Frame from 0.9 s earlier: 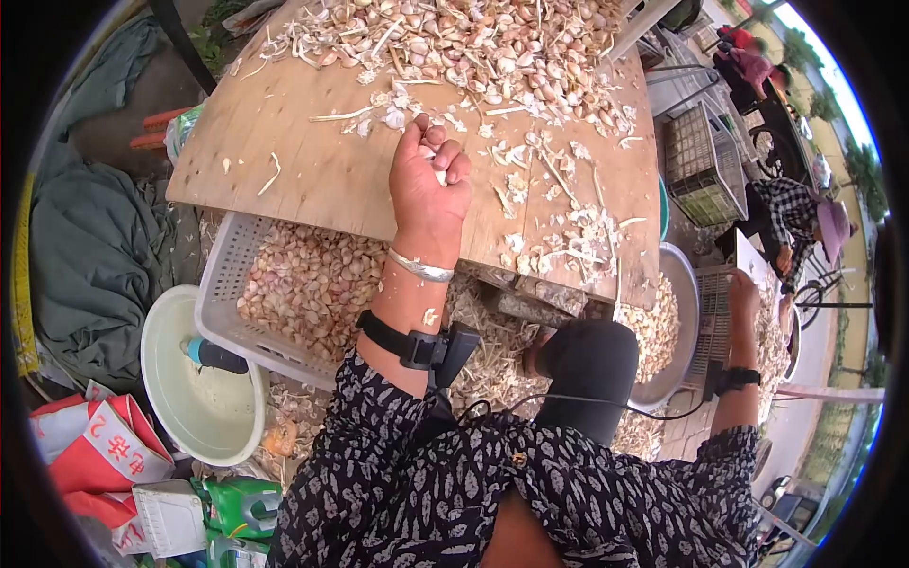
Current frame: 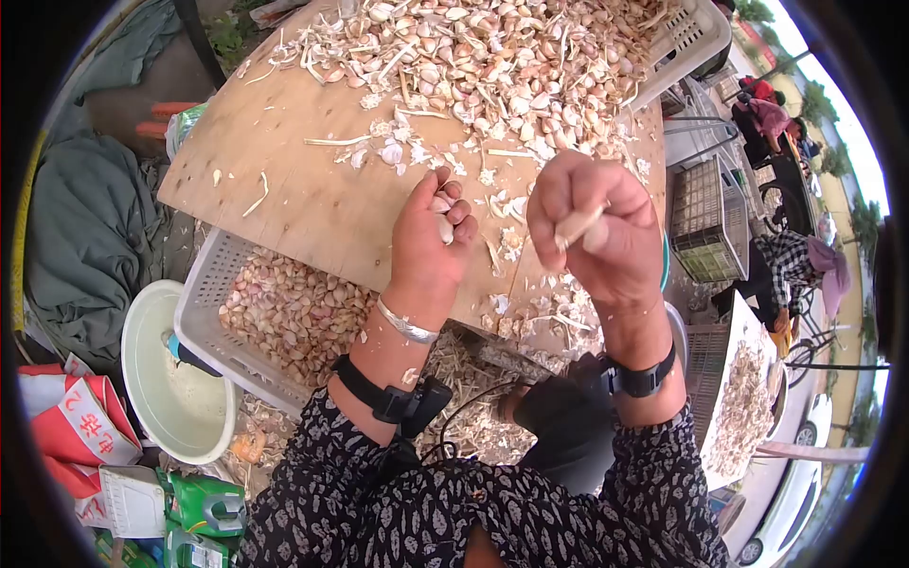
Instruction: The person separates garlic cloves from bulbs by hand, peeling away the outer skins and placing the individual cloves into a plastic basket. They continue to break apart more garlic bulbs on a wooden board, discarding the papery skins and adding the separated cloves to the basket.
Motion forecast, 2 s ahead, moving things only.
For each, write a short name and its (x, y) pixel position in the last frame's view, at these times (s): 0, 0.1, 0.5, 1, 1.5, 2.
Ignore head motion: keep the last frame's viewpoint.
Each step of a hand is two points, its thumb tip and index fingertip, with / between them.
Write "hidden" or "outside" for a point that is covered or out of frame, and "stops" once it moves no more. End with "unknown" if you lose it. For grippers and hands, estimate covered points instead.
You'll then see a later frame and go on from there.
handful of garlic cloves: (442, 217) (447, 223) (447, 222) (435, 212) (443, 206) (452, 200)
garlic clove with papery skin: hidden hidden hidden hidden (544, 223) (468, 162)
left hand: (432, 175)/(441, 175) (438, 179)/(447, 179) (427, 179)/(450, 177) (416, 162)/(431, 170) (536, 219)/(533, 211) (445, 153)/(466, 147)
right hand: (589, 219)/(574, 189) (653, 478)/(645, 475) (740, 419)/(712, 467) (487, 127)/(490, 120) (553, 217)/(546, 213) (531, 128)/(537, 131)

